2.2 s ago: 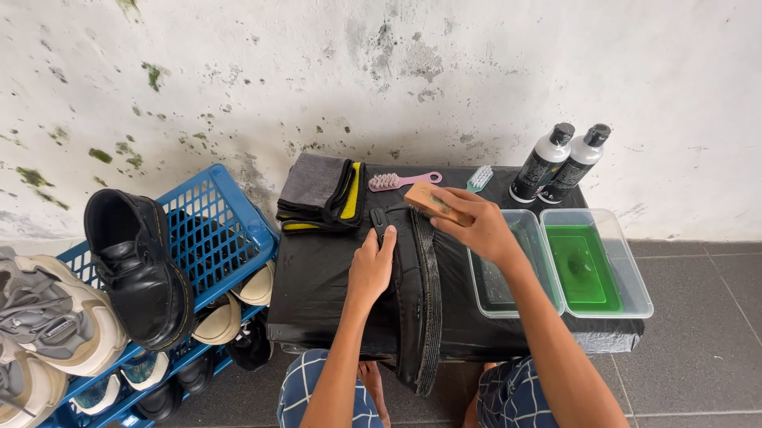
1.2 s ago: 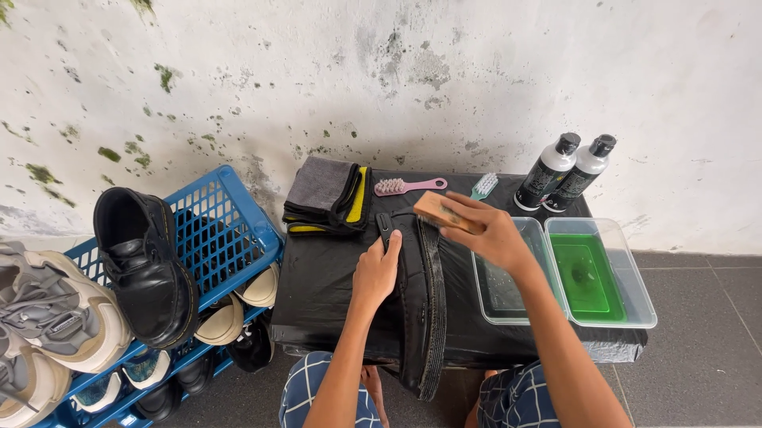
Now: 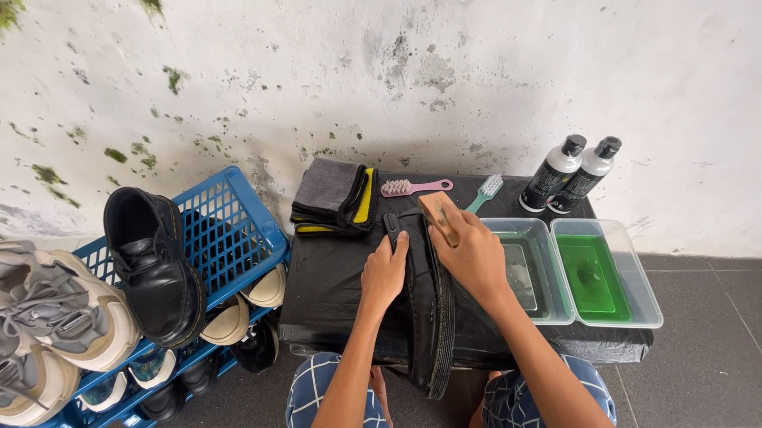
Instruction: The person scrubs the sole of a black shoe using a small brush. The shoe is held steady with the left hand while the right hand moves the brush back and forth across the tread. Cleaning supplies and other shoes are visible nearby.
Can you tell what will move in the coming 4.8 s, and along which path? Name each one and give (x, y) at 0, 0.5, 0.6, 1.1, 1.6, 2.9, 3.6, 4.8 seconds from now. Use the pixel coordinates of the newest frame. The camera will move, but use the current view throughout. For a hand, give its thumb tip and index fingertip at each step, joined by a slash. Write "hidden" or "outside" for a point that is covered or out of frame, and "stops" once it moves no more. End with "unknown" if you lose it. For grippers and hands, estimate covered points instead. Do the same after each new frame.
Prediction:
wooden scrub brush: (442, 218) (445, 218) (445, 224) (446, 219) (447, 221) (445, 237) (451, 263) (452, 262)
left hand: (401, 235)/(389, 238) (400, 235)/(387, 236) (401, 234)/(387, 237) (401, 235)/(389, 236) (403, 236)/(392, 235) (401, 236)/(392, 237) (400, 234)/(405, 247) (403, 235)/(403, 241)
right hand: (436, 230)/(444, 205) (438, 229)/(449, 206) (437, 239)/(449, 214) (440, 231)/(452, 208) (435, 230)/(454, 203) (436, 277)/(430, 207) (441, 307)/(436, 228) (440, 307)/(437, 228)

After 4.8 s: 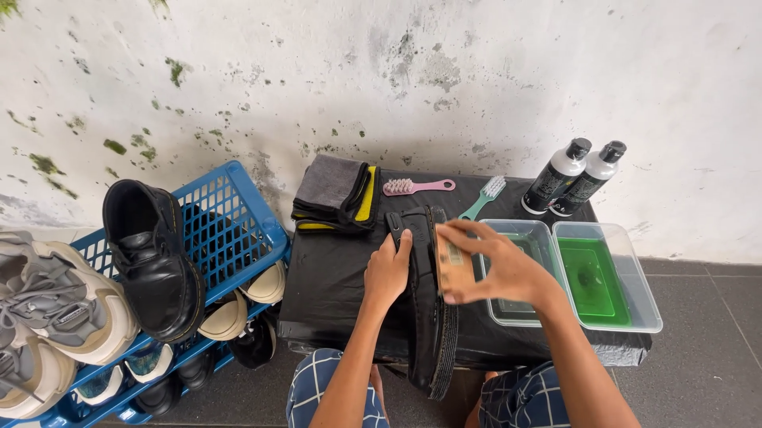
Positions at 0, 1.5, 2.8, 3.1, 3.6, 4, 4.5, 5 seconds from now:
wooden scrub brush: (455, 262) (451, 222) (462, 266) (451, 218) (457, 243) (451, 237) (447, 210) (456, 211)
left hand: (405, 234)/(404, 239) (408, 232)/(390, 236) stops
right hand: (442, 307)/(440, 227) (440, 256)/(447, 192) (460, 310)/(438, 229) (441, 252)/(441, 187) (444, 279)/(443, 213) (429, 254)/(456, 222) (453, 216)/(455, 192) (453, 225)/(449, 208)

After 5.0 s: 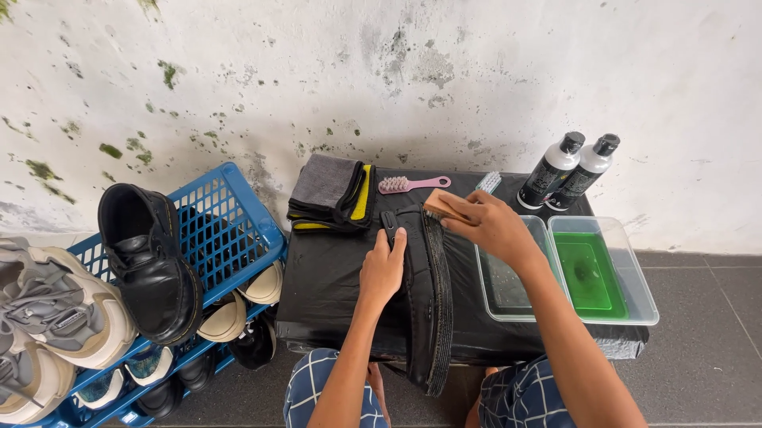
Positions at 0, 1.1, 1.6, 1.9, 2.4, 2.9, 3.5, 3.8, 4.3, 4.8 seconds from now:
wooden scrub brush: (450, 208) (446, 231) (444, 214) (442, 210) (468, 277) (467, 342) (465, 335) (449, 238) (437, 202) (448, 226)
left hand: (401, 230)/(381, 234) (400, 231)/(381, 233) (401, 232)/(382, 235) (398, 229)/(381, 234) (396, 229)/(382, 235) (397, 230)/(392, 245) (396, 229)/(391, 246) (395, 229)/(380, 232) stops
right hand: (446, 222)/(443, 205) (438, 245)/(433, 225) (434, 226)/(436, 204) (434, 223)/(430, 196) (462, 300)/(446, 268) (463, 371)/(446, 341) (459, 356)/(446, 329) (441, 257)/(438, 234) (431, 216)/(430, 191) (444, 246)/(436, 216)

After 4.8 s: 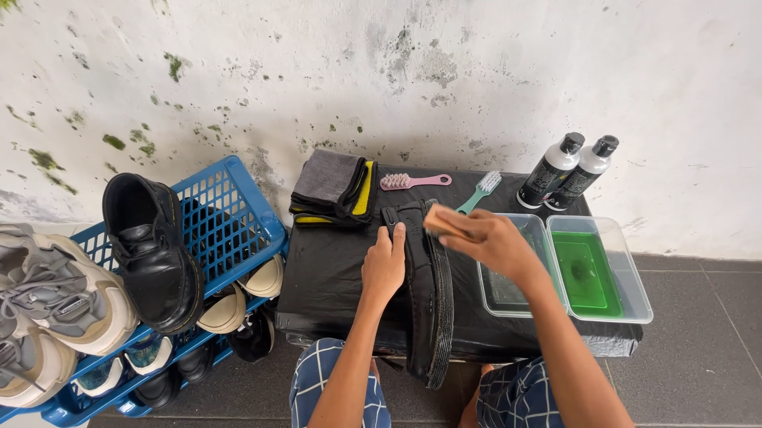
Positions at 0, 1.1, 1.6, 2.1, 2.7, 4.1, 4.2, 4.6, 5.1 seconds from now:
wooden scrub brush: (451, 225) (464, 270) (466, 285) (469, 256) (457, 257) (467, 256) (468, 253) (460, 243) (468, 281)
left hand: (396, 227)/(384, 231) (397, 226)/(383, 230) (397, 227)/(381, 229) (414, 241)/(389, 240) (425, 252)/(395, 247) (413, 239)/(391, 252) (413, 236)/(389, 245) stops
right hand: (447, 244)/(439, 215) (462, 296)/(451, 263) (469, 305)/(453, 274) (462, 278)/(459, 245) (456, 280)/(455, 248) (464, 260)/(457, 238) (464, 258)/(456, 234) (460, 251)/(458, 225) (464, 305)/(451, 263)

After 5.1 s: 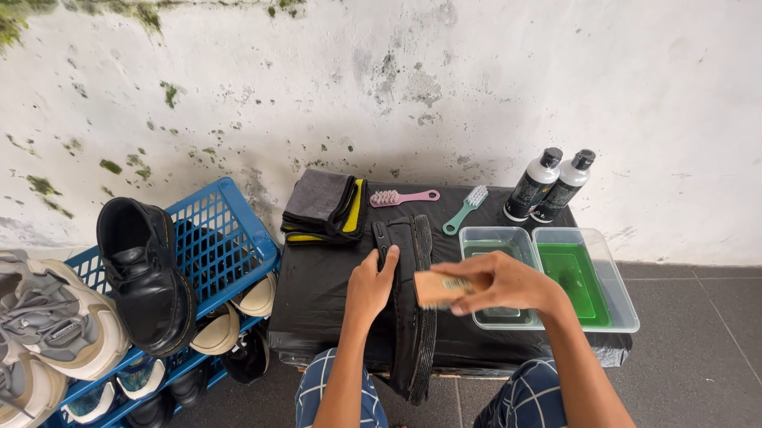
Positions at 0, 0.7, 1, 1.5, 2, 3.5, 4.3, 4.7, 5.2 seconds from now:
wooden scrub brush: (450, 288) (451, 271) (457, 267) (457, 265) (465, 316) (441, 221) (463, 286) (455, 271) (460, 322)
left hand: (394, 248)/(378, 253) (407, 253)/(379, 254) (392, 250)/(382, 256) (380, 246)/(388, 269) (379, 247)/(387, 269) (387, 246)/(376, 253) (385, 248)/(375, 253) (385, 248)/(374, 254) (385, 250)/(389, 270)
right hand: (446, 312)/(435, 271) (460, 306)/(447, 255) (461, 306)/(449, 260) (462, 302)/(455, 252) (487, 347)/(451, 296) (434, 245)/(441, 208) (467, 319)/(460, 273) (456, 304)/(452, 259) (456, 345)/(447, 295)

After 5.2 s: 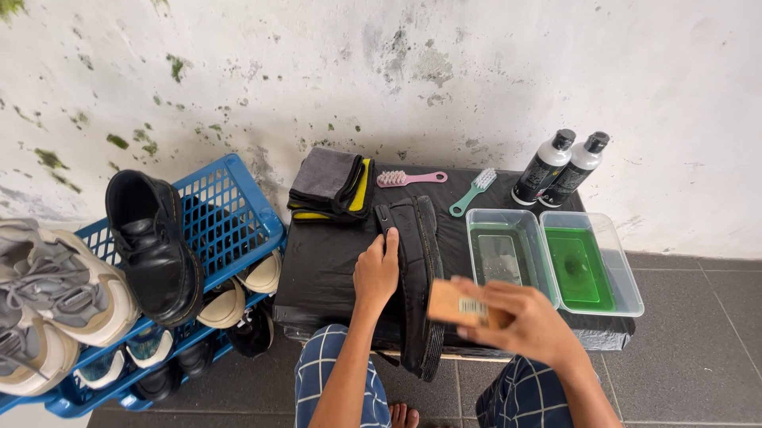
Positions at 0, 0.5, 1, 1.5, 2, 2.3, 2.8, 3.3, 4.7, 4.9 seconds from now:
wooden scrub brush: (467, 307) (467, 291) (468, 312) (464, 280) (457, 260) (439, 209) (454, 235) (455, 230) (451, 217) (450, 215)
left hand: (392, 234)/(396, 255) (393, 233)/(395, 255) (393, 235)/(396, 255) (390, 232)/(389, 242) (393, 232)/(387, 238) (395, 232)/(386, 238) (392, 233)/(384, 238) (395, 233)/(383, 240) (385, 238)/(395, 251) (386, 239)/(395, 253)
right hand: (462, 329)/(454, 280) (459, 316)/(460, 265) (464, 340)/(450, 288) (458, 306)/(455, 267) (453, 287)/(448, 248) (436, 227)/(438, 197) (454, 256)/(449, 225) (455, 249)/(451, 220) (447, 238)/(450, 200) (448, 237)/(450, 199)

